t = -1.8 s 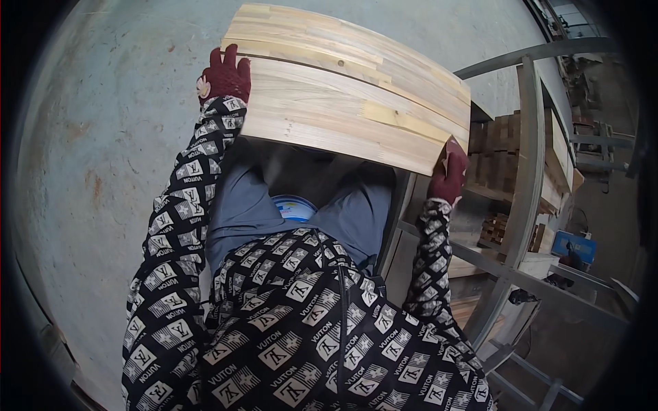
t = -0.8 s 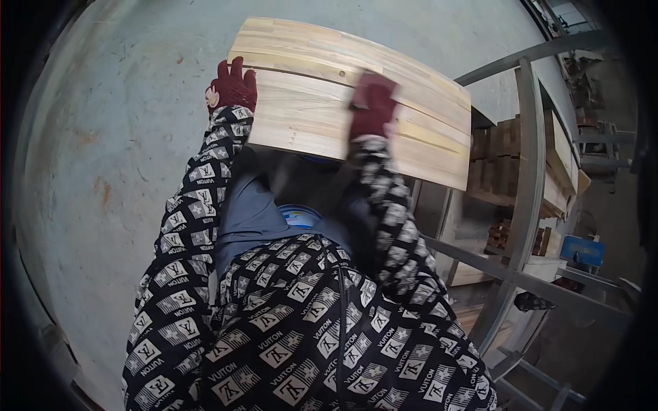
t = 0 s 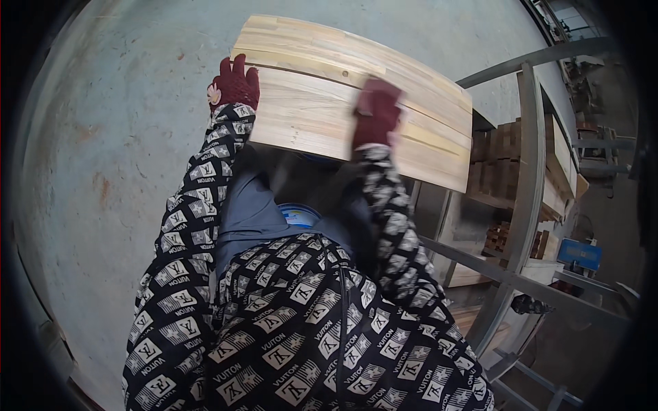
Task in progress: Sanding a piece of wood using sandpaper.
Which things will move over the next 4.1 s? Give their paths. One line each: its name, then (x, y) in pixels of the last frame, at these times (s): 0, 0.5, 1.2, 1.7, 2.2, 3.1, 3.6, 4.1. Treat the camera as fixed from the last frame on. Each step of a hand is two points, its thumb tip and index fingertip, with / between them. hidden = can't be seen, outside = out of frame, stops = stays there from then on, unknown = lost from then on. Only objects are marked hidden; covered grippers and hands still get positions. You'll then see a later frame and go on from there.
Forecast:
reddish-brown sandpaper pad: (379, 100) (456, 158) (385, 139) (319, 107) (457, 137) (452, 127) (391, 132) (309, 116)
right hand: (366, 109)/(375, 94) (441, 159)/(446, 147) (372, 156)/(377, 136) (309, 128)/(320, 107) (439, 140)/(448, 131) (434, 123)/(443, 115) (380, 152)/(387, 131) (312, 140)/(313, 120)

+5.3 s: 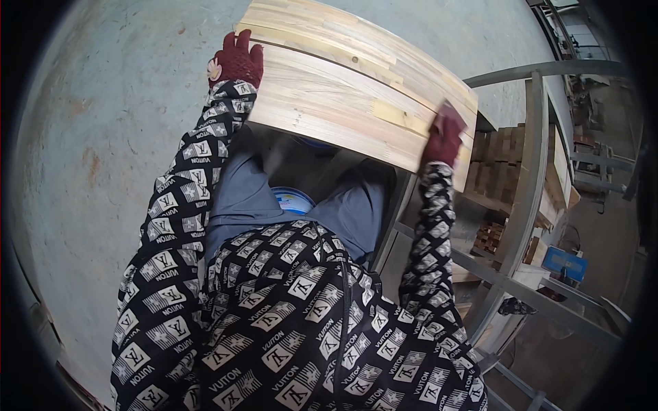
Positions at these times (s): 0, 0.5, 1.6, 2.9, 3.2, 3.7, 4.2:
reddish-brown sandpaper pad: (447, 120) (317, 84) (461, 166) (327, 115) (454, 162) (376, 124) (364, 118)
right hand: (429, 126)/(440, 115) (315, 111)/(321, 86) (447, 165)/(459, 155) (328, 144)/(328, 117) (433, 163)/(448, 154) (367, 148)/(372, 126) (352, 140)/(362, 119)

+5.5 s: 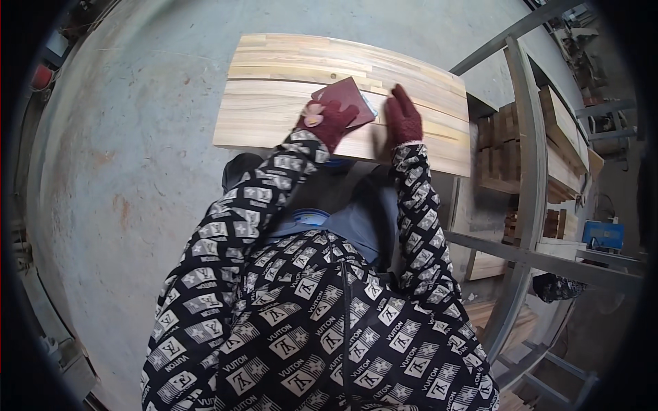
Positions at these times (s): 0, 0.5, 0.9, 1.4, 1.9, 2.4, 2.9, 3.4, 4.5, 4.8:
reddish-brown sandpaper pad: (344, 104) (261, 111) (348, 103) (251, 97) (294, 133) (360, 133) (228, 110) (304, 111) (258, 100) (361, 118)
left hand: (344, 127)/(350, 111) (279, 118)/(279, 110) (359, 110)/(359, 102) (271, 92)/(266, 85) (298, 149)/(305, 131) (363, 158)/(374, 139) (251, 113)/(247, 100) (313, 120)/(316, 111) (276, 105)/(272, 95) (367, 131)/(372, 121)
right hand: (384, 101)/(393, 88) (394, 108)/(402, 95) (396, 108)/(401, 97) (397, 108)/(402, 96) (400, 110)/(401, 96) stops

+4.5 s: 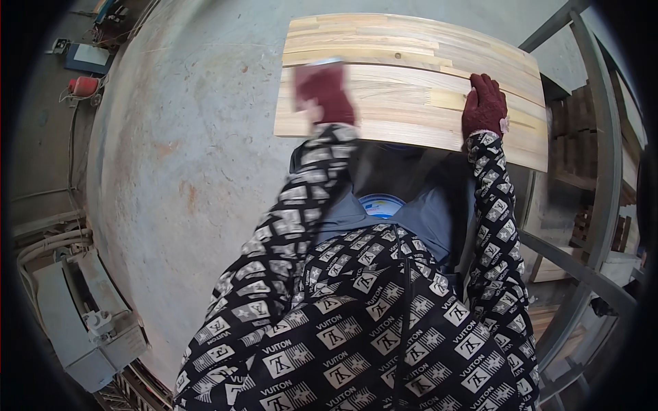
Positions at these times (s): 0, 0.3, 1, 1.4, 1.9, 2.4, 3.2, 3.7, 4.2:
reddish-brown sandpaper pad: (319, 84) (432, 100) (430, 92) (294, 82) (352, 120) (427, 125) (430, 91) (331, 38) (316, 41)
left hand: (339, 88)/(333, 78) (438, 114)/(443, 103) (441, 112)/(442, 102) (321, 83)/(312, 70) (364, 146)/(370, 121) (430, 153)/(444, 138) (435, 105)/(442, 95) (354, 41)/(351, 34) (330, 47)/(332, 37)

